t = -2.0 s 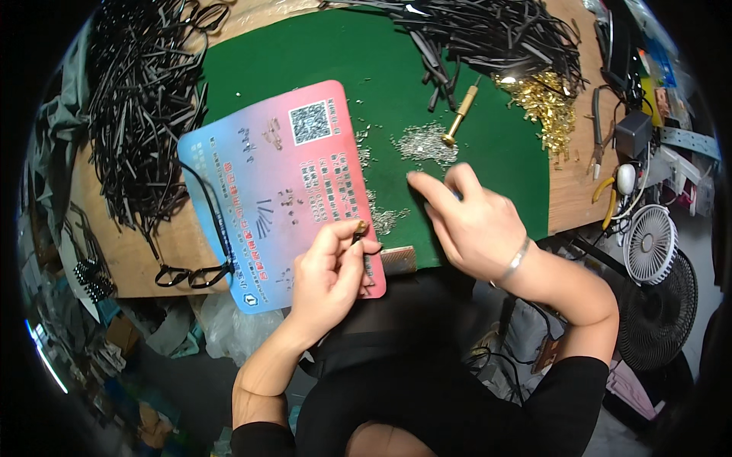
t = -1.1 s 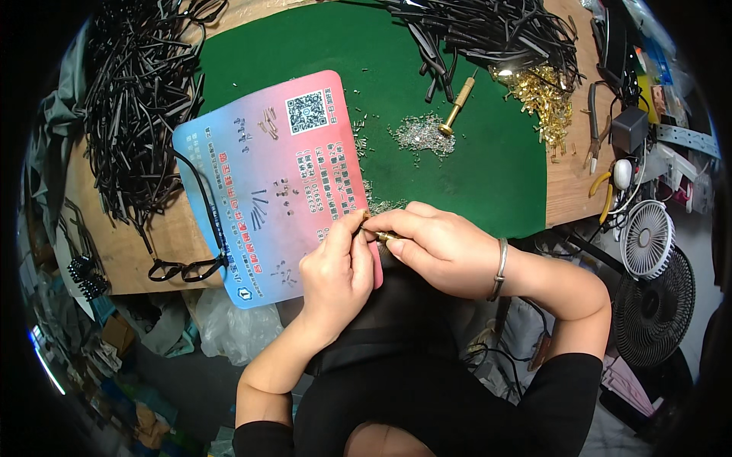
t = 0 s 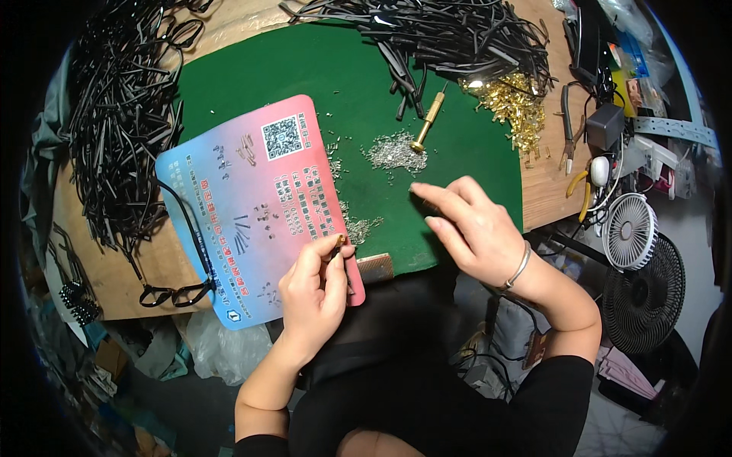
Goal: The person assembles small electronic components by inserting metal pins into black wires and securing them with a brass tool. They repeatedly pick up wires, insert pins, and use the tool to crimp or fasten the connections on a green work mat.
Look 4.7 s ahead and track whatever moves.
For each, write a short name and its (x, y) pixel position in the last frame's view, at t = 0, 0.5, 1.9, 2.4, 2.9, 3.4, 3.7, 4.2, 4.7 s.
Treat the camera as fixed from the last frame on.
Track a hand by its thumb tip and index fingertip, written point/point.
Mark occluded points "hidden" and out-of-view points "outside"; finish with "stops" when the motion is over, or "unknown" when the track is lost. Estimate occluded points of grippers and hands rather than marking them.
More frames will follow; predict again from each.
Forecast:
green-handled brass screwdriver: (432, 207) (433, 200) (362, 257) (376, 273) (381, 262) (419, 239) (447, 227) (473, 91) (416, 251)
black eyeglass temple arm: (332, 255) (355, 246) (327, 252) (323, 248) (322, 246) (288, 77) (291, 130) (307, 254) (335, 371)
black eyeglass temple arm: hidden hidden hidden hidden hidden (404, 58) (349, 12) (322, 268) (370, 280)
left hand: (338, 255)/(338, 238) (355, 250)/(356, 231) (327, 251)/(325, 231) (326, 250)/(326, 230) (312, 247)/(311, 228) (378, 71)/(392, 65) (346, 34)/(363, 13) (296, 260)/(282, 185) (366, 291)/(380, 273)
right hand: (429, 225)/(415, 193) (413, 212)/(406, 177) (359, 264)/(339, 247) (349, 250)/(336, 249) (374, 270)/(359, 233) (406, 247)/(401, 218) (434, 228)/(429, 209) (486, 107)/(489, 99) (388, 269)/(389, 256)

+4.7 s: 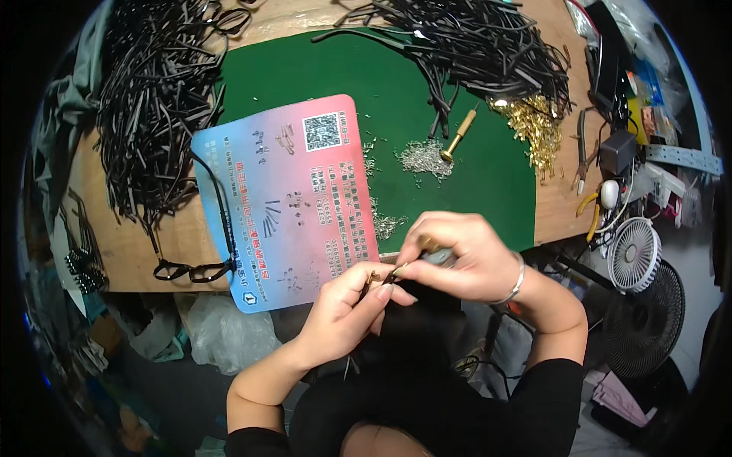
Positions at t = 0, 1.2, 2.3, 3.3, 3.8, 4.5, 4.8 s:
green-handled brass screwdriver: (435, 252) (451, 224) hidden (406, 272) (378, 241) (440, 224) (420, 192)
black eyeglass temple arm: (348, 363) hidden hidden hidden hidden hidden (313, 325)
black eyeglass temple arm: (389, 279) (346, 253) (346, 245) (353, 238) (350, 237) (336, 219) (332, 321)
left hand: (385, 287)/(398, 273) (350, 261)/(360, 238) (349, 250)/(355, 226) (349, 246)/(353, 217) (347, 249)/(351, 214) (341, 228)/(327, 186) (330, 241)/(342, 218)
right hand: (407, 267)/(409, 256) (439, 238)/(438, 204) (431, 233)/(416, 203) (380, 243)/(363, 243) (371, 244)/(360, 236) (433, 244)/(428, 212) (403, 198)/(409, 186)

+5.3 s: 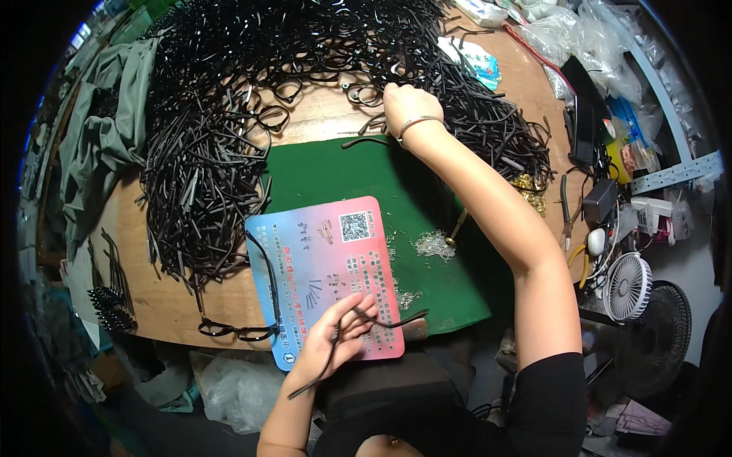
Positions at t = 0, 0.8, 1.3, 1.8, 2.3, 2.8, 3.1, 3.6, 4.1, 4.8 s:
green-handled brass screwdriver: (419, 200) (396, 110) (440, 102) (462, 334) (469, 350) (428, 340) (421, 319) (447, 300) (423, 282) (416, 294)
black eyeglass temple arm: (327, 363) (364, 353) (343, 352) (333, 361) (329, 345) (360, 348) stops
black eyeglass temple arm: (387, 324) (329, 313) (306, 296) (289, 310) (283, 296) (315, 313) (320, 320) (335, 335) (343, 342) (331, 328)
black eyeglass front frame: hidden hidden (409, 111) (442, 302) (449, 315) (382, 347) (383, 346) (375, 350) stops
black eyeglass front frame: (368, 96) (378, 129) (372, 132) stops
left hand: (361, 346)/(360, 294) (356, 304)/(357, 298) (355, 302)/(355, 299) (354, 312)/(357, 308) (352, 295)/(354, 291) (363, 302)/(365, 297) stops
right hand: (394, 103)/(395, 105) (410, 128)/(410, 123) (423, 119)/(427, 118) (466, 325)/(454, 315) (464, 344)/(460, 338) (429, 345)/(406, 331) (422, 327)/(412, 297) (443, 310)/(434, 284) (415, 294)/(400, 272) (422, 313)/(404, 296)

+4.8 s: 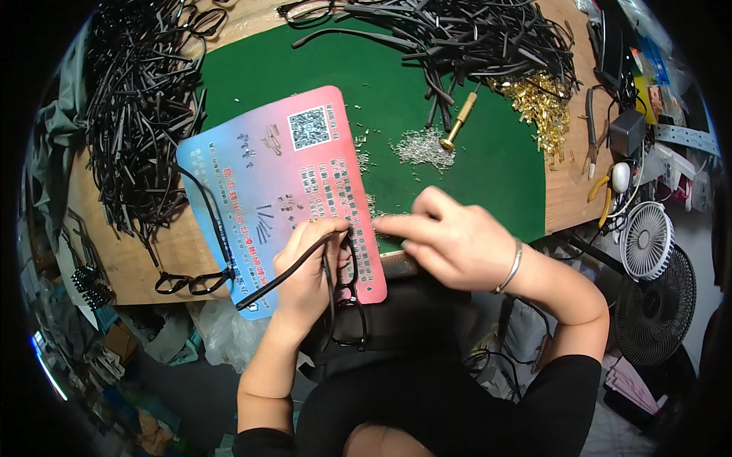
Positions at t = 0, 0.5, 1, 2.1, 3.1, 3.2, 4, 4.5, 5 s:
green-handled brass screwdriver: (402, 216) (395, 228) hidden (439, 207) (423, 252) (421, 253) (419, 264) (397, 264) (393, 268)
black eyeglass temple arm: (332, 297) (333, 298) (339, 295) (241, 301) (310, 335) (300, 327) (307, 345) (310, 340) (313, 347)
black eyeglass temple arm: (293, 267) (286, 258) (281, 238) (255, 170) (231, 143) (228, 144) (228, 136) (233, 135) (236, 135)
black eyeglass front frame: (350, 291) (352, 295) (352, 295) (328, 236) (322, 217) (321, 218) (325, 214) stops
left hand: (336, 233)/(342, 223) (335, 229)/(342, 220) (336, 224)/(338, 217) (296, 245)/(296, 222) (357, 284)/(348, 281) (357, 284)/(347, 280) (350, 285)/(340, 282) stops
right hand: (410, 243)/(385, 220) (386, 251)/(358, 228) (383, 240)/(361, 218) (422, 223)/(405, 198) (415, 270)/(382, 254) (412, 271)/(380, 256) (410, 289)/(379, 276) (397, 283)/(361, 275) (393, 286)/(364, 265)

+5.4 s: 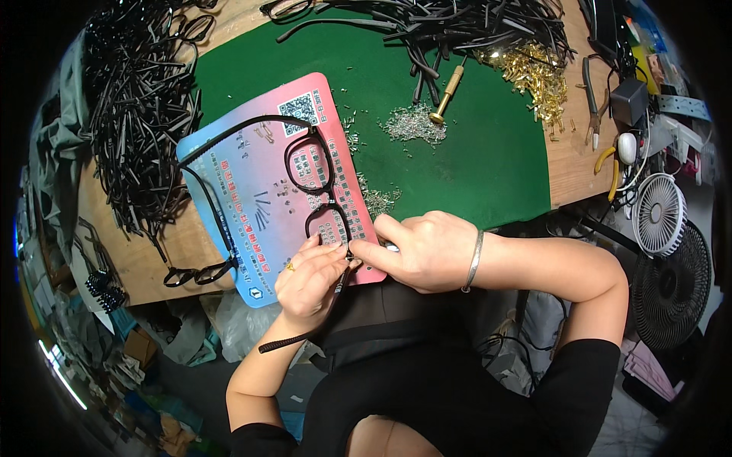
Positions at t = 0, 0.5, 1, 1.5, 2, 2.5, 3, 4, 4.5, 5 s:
green-handled brass screwdriver: (390, 247) (406, 234) (409, 226) (418, 223) (417, 227) (503, 78) (493, 108) (465, 177) (466, 245) (430, 246)
black eyeglass temple arm: (315, 331) (252, 315) (213, 192) (207, 199) stops
black eyeglass temple arm: (238, 127) (228, 155) (221, 184) (215, 194) stops
black eyeglass front frame: (326, 198) (335, 345) (187, 271) (198, 270) stops
black eyeglass temple arm: hidden hidden hidden hidden (119, 52) (290, 277) (363, 239) (385, 250) (395, 267) (356, 324)
left hand: (353, 264)/(343, 265) (344, 334)/(319, 311) (245, 258)/(230, 246) (161, 138)/(158, 132) (115, 60)/(116, 51) (278, 244)/(273, 203) (364, 249)/(366, 217) (384, 260)/(388, 234) (393, 275)/(406, 257) (392, 284)/(408, 267)
right hand: (392, 265)/(363, 245) (411, 251)/(395, 218) (413, 240)/(398, 213) (415, 240)/(404, 215) (406, 243)/(400, 214) (501, 84)/(508, 76) (492, 73)/(495, 74) (446, 193)/(463, 173) (431, 259)/(436, 246) (406, 267)/(407, 253)

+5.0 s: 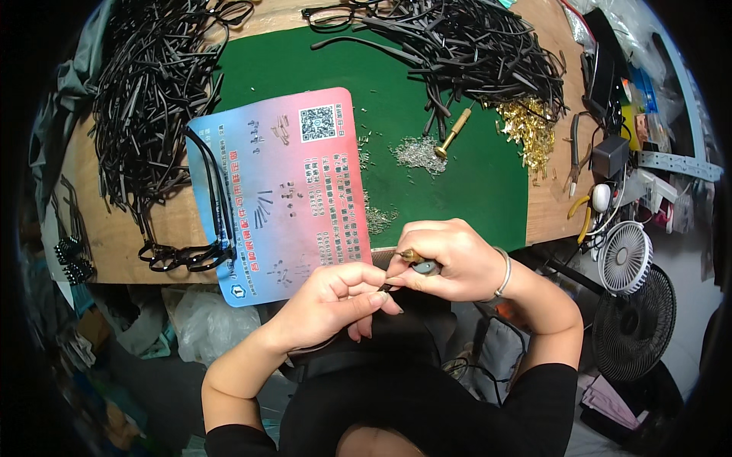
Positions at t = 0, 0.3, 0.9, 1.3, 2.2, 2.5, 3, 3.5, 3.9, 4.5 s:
green-handled brass screwdriver: (422, 264) (419, 263) (426, 232) (426, 227) (424, 222) (424, 224) (420, 223) (392, 256) (380, 252) (372, 247)
black eyeglass temple arm: (343, 331) (387, 287) (342, 248) (352, 250) (343, 241) (343, 242) (346, 242) (348, 244) (349, 242) (346, 238)
left hand: (382, 296)/(396, 282) (385, 293)/(399, 279) (342, 255)/(349, 231) (348, 252)/(358, 228) (342, 247)/(349, 226) (344, 247)/(351, 224) (344, 248)/(351, 226) (349, 247)/(351, 224) (350, 241)/(351, 220) (346, 240)/(350, 217)
right hand: (399, 280)/(401, 268) (395, 282)/(378, 269) (424, 252)/(421, 216) (421, 241)/(401, 207) (422, 240)/(400, 207) (419, 239)/(398, 207) (416, 239)/(396, 206) (390, 266)/(375, 244) (379, 262)/(363, 233) (369, 249)/(357, 244)

